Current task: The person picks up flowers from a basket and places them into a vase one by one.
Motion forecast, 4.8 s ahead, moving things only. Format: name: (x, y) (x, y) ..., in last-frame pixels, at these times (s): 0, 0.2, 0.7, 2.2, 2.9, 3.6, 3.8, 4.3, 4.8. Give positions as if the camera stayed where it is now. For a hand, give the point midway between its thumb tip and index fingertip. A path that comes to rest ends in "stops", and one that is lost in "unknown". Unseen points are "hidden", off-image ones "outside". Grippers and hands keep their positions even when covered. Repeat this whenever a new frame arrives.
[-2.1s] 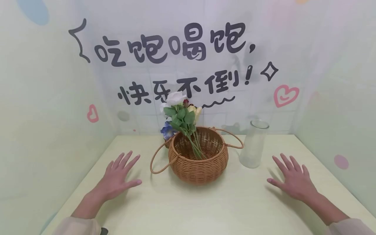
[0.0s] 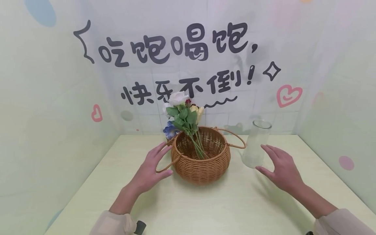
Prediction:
left hand: (167, 159) (169, 158) (174, 156) (179, 155) unknown
right hand: (253, 156) (251, 156) (246, 151) (228, 140) (221, 132) (209, 123) (206, 122) (200, 120) (196, 123)

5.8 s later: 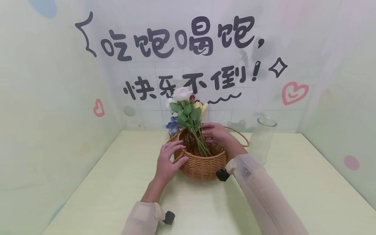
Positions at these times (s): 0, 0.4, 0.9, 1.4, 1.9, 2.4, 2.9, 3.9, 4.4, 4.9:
yellow artificial flower: (201, 108) (202, 107) (202, 107) (204, 107) (205, 103) (210, 98) (223, 91) (259, 75) (286, 68) (308, 55)
right hand: (196, 129) (196, 131) (196, 129) (199, 127) (199, 125) (202, 120) (208, 113) (235, 98) (255, 89) (273, 81)

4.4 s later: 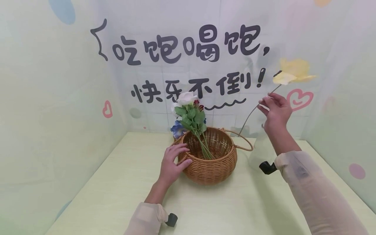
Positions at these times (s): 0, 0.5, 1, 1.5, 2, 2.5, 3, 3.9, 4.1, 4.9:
yellow artificial flower: (291, 74) (312, 62) (328, 56) (335, 56) (325, 77) (306, 88) (294, 94) (281, 100) (281, 101) (275, 109)
right hand: (260, 94) (278, 87) (289, 83) (293, 83) (287, 95) (281, 107) (275, 113) (270, 119) stops

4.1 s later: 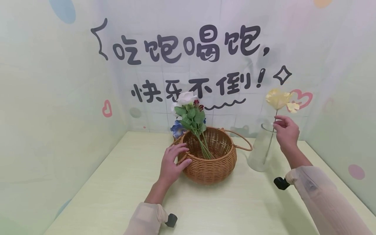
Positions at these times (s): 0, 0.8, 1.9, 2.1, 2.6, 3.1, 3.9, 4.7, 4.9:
yellow artificial flower: (280, 101) (274, 109) stops
right hand: (269, 120) (269, 121) (258, 121) (255, 121) (239, 124) (223, 126) (208, 127) (200, 132) (200, 134)

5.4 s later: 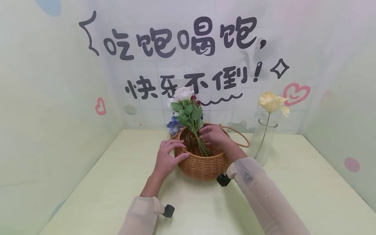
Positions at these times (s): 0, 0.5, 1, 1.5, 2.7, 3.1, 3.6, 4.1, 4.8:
blue artificial rose: (201, 117) (202, 117) (203, 117) (203, 115) (215, 100) (218, 97) (225, 93) (241, 87) (283, 77)
right hand: (195, 134) (196, 134) (196, 134) (198, 133) (205, 121) (206, 118) (211, 116) (221, 110) (252, 97)

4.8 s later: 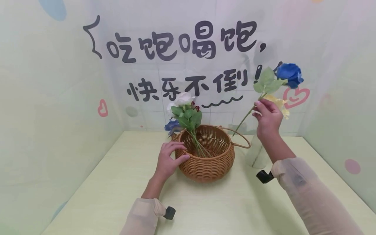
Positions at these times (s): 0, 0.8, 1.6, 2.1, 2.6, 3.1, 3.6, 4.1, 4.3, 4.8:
blue artificial rose: (282, 80) (319, 69) (341, 80) (329, 99) (324, 107) (312, 107) (308, 109) (294, 118) stops
right hand: (252, 99) (280, 89) (297, 96) (286, 109) (282, 116) (273, 118) (271, 120) (273, 125) (273, 128) (272, 133)

